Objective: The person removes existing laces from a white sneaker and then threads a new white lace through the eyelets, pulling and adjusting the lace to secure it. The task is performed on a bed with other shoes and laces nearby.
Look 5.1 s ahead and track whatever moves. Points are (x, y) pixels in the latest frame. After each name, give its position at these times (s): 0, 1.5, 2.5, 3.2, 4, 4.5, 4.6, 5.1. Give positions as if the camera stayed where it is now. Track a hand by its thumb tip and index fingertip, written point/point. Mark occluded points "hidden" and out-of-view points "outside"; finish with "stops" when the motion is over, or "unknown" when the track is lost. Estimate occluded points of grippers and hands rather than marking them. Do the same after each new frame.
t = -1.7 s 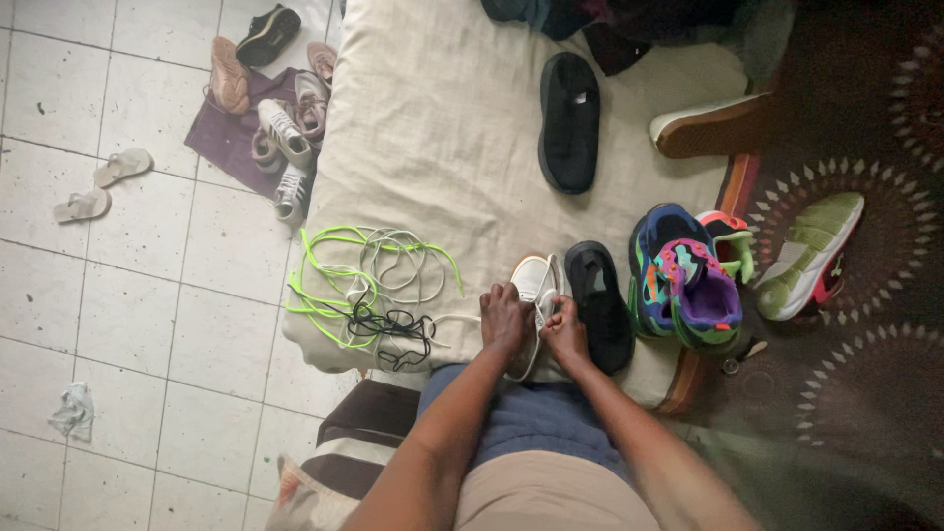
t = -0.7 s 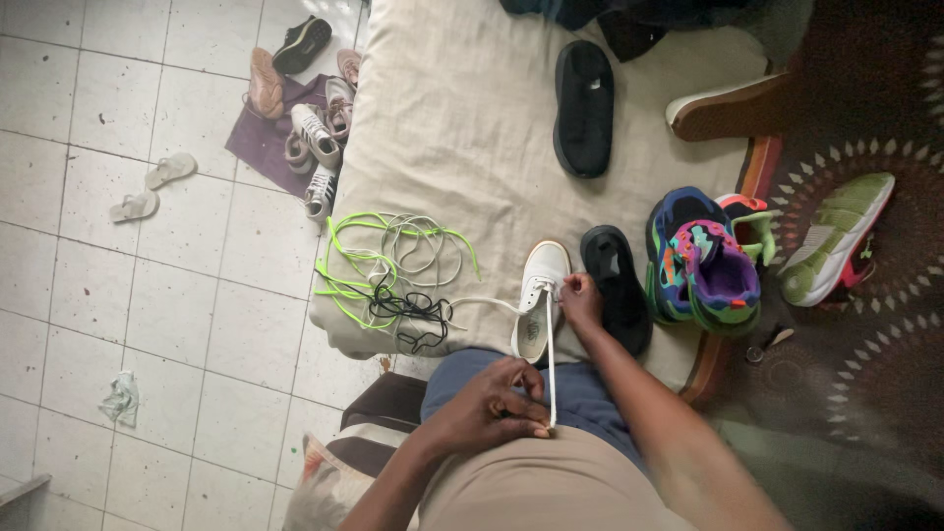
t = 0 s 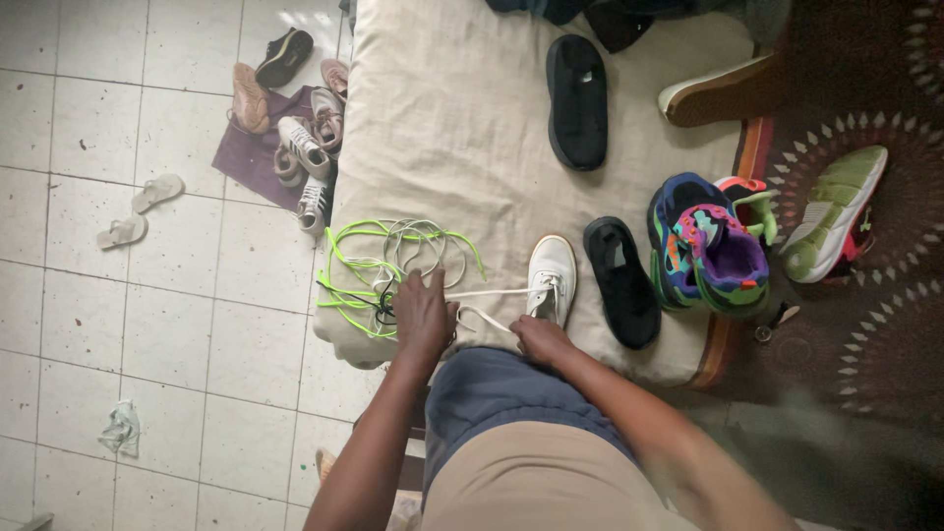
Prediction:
white shoelace: (516, 292) (551, 284) (555, 293) (551, 296) (547, 294) (541, 286) (546, 289) (540, 299)
left hand: (458, 298)/(447, 272) (447, 261)/(437, 264) (546, 309)/(542, 287) (539, 306)/(516, 271) (489, 288)/(500, 302) (559, 322)/(554, 307) (557, 317)/(543, 299) (539, 294)/(545, 291)
right hand: (518, 345)/(514, 331) (548, 300)/(554, 294) (546, 309)/(545, 293) (555, 368)/(555, 366) (550, 290)/(560, 270) (578, 313)/(577, 317) (596, 329)/(593, 332) (639, 345)/(624, 354)

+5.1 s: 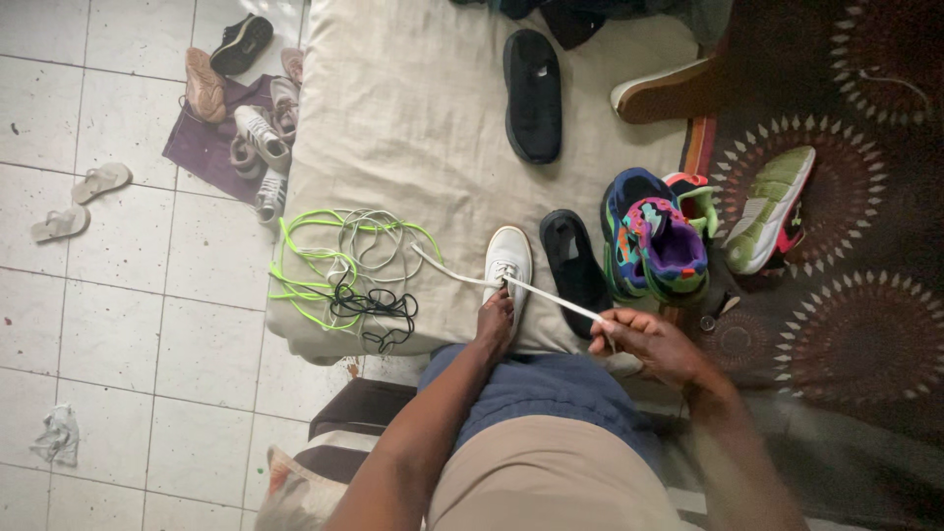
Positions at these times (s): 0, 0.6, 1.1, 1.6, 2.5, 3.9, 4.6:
white canvas sneaker: (507, 280) (547, 287) (568, 302) (575, 334) (660, 269) (588, 279) (522, 286)
white shoelace: (510, 280) (534, 275) (560, 285) (567, 315) (648, 271) (579, 272) (515, 281)
left hand: (510, 284)/(516, 282) (531, 297)/(535, 299) (538, 304)/(554, 301) (556, 341)/(562, 342) (564, 364)/(563, 354) (558, 307)/(550, 280) (505, 315)/(493, 318)
right hand: (607, 324)/(592, 334) (562, 299)/(561, 292) (572, 315)/(573, 305) (570, 353)/(567, 340) (720, 310)/(644, 256) (637, 284)/(584, 264) (539, 285)/(534, 304)

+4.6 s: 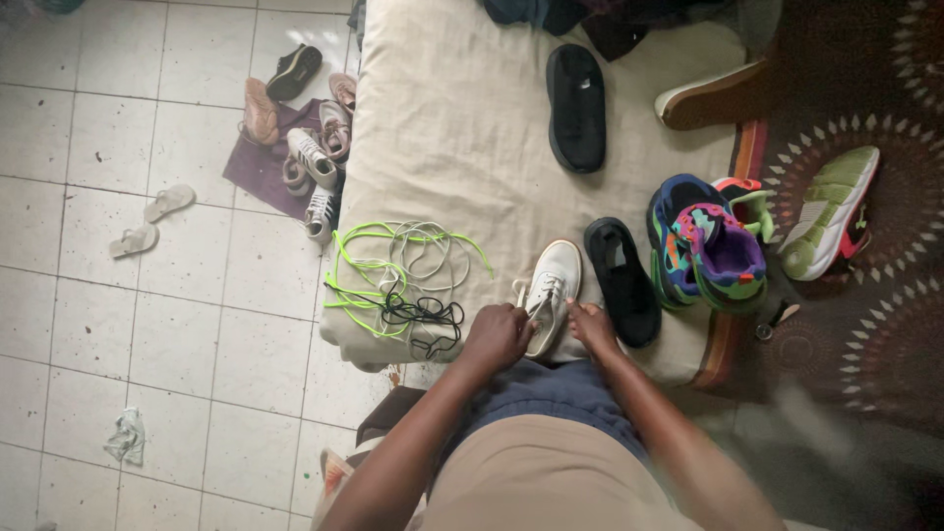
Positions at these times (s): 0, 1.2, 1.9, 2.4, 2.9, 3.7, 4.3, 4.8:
white shoelace: (543, 294) (547, 279) (550, 282) (551, 284) (561, 291) (566, 292) (565, 293) (579, 295)
left hand: (534, 327)/(522, 330) (546, 302)/(544, 300) (544, 299)/(552, 298) (544, 300)/(551, 298) (558, 312)/(565, 299) (565, 314)/(563, 309) (563, 314)/(557, 316) (566, 364)/(568, 355)
right hand: (568, 298)/(563, 316) (577, 292)/(572, 286) (564, 295)/(565, 296) (564, 295)/(565, 293) (570, 311)/(575, 305) (568, 323)/(586, 311) stops

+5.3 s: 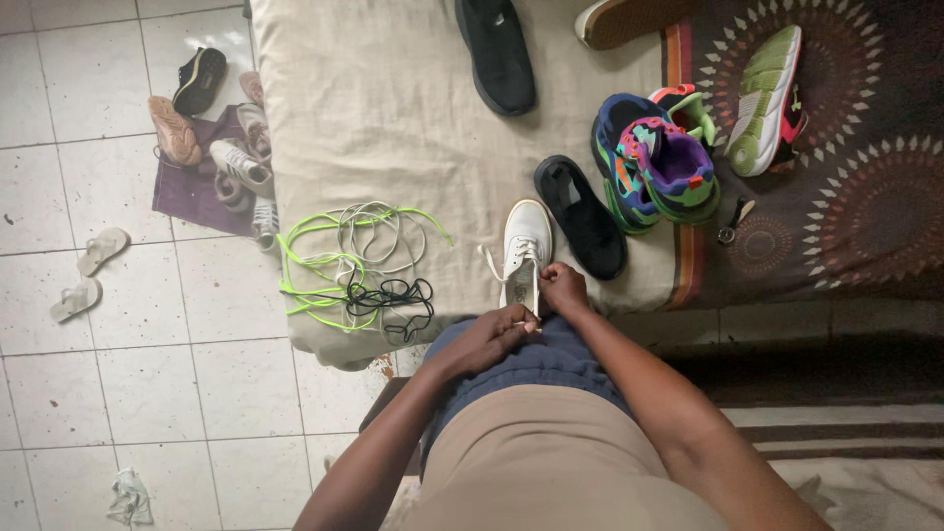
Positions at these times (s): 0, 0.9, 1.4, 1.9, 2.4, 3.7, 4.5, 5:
white shoelace: (524, 255) (519, 264) (519, 261) (520, 265) (532, 273) (496, 267) (512, 255) (510, 255)
left hand: (529, 327)/(532, 329) (496, 307)/(488, 307) (500, 324)/(499, 322) (535, 357)/(526, 345) (501, 291)/(501, 280) (384, 271)/(387, 272) (503, 261)/(496, 264) (502, 258)/(497, 263)
right hand: (538, 277)/(545, 274) (532, 273)/(540, 272) (535, 273)/(543, 270) (532, 292)/(536, 290) (570, 307)/(561, 308) (515, 286)/(515, 272) stops

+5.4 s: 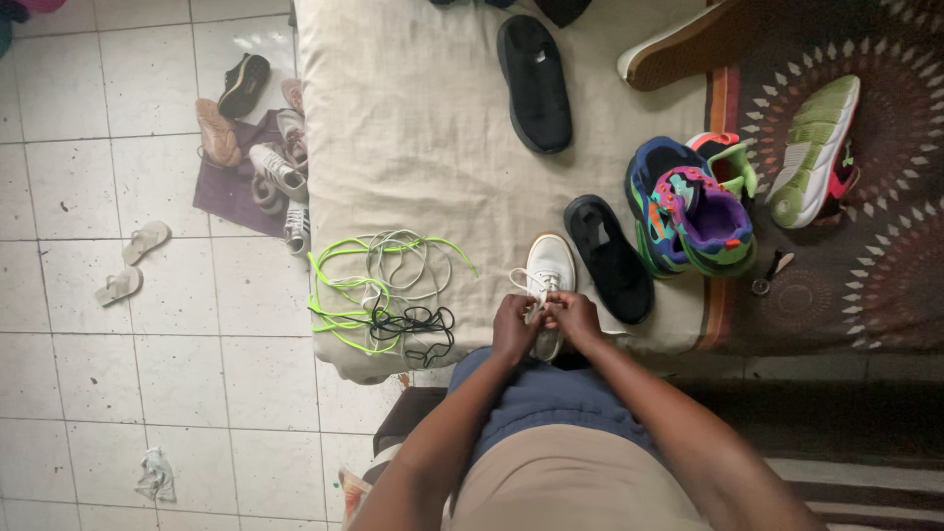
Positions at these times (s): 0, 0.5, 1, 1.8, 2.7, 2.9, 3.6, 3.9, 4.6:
white canvas sneaker: (549, 289) (547, 292) (545, 294) (540, 301) (539, 289) (540, 299) (552, 305) (585, 337) (571, 321)
white shoelace: (537, 286) (537, 289) (541, 301) (534, 322) (535, 303) (535, 303) (540, 310) (561, 340) (553, 318)
left hand: (541, 313)/(533, 301) (533, 313)/(531, 301) (534, 307)/(521, 293) (537, 309)/(533, 305) (539, 311)/(546, 308) (534, 318)/(540, 316) (537, 324)/(546, 319) (548, 354)/(558, 347) (526, 321)/(544, 313)
right hand: (546, 306)/(544, 298) (542, 306)/(544, 304) (558, 362)/(561, 364) (519, 414)/(522, 412) (556, 285)/(565, 267) (552, 287)/(570, 262) (595, 293)/(578, 279) (685, 349)/(590, 282) (612, 315)/(589, 261)

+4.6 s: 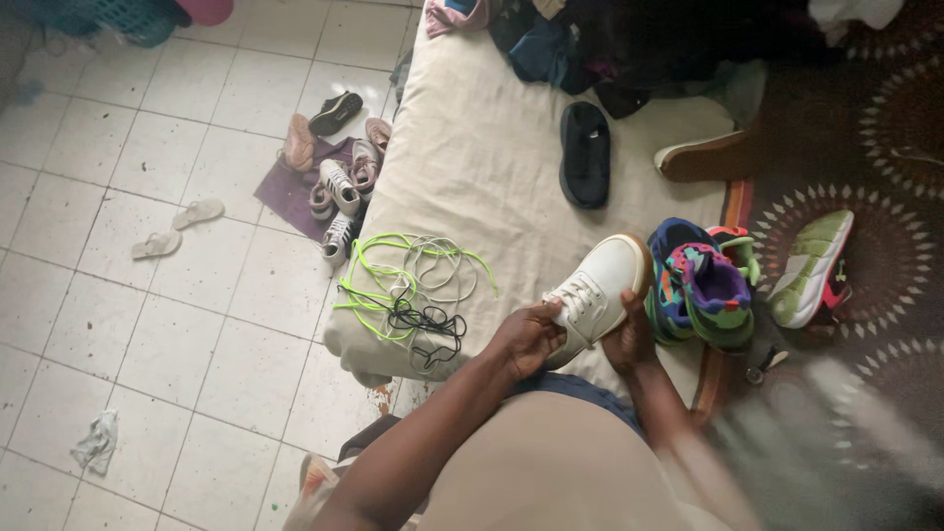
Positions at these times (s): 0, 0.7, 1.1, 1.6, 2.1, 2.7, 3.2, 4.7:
white canvas sneaker: (593, 298) (272, 173) (307, 206) stops
white shoelace: (577, 299) (272, 181) hidden hidden hidden hidden hidden hidden
white canvas sneaker: (706, 158) (706, 158) (706, 158) (706, 158) (668, 190) (592, 260) (548, 318) (537, 309)
white shoelace: (406, 288) (406, 288) (406, 288) (406, 288) (406, 288) (392, 324) (419, 304) (600, 267)
left hand: (556, 295)/(570, 297) (260, 188)/(271, 197) (400, 345)/(379, 328) (422, 354)/(412, 348) (416, 386)/(410, 381) (383, 326)/(381, 314) (413, 294)/(408, 293) (266, 170)/(279, 169)
right hand: (628, 291)/(614, 262) (647, 377)/(641, 360) (620, 363)/(615, 354) (643, 210)/(629, 222) (648, 175)/(656, 199) (630, 294)/(592, 284) (581, 355)/(547, 357) (837, 409)/(826, 385)

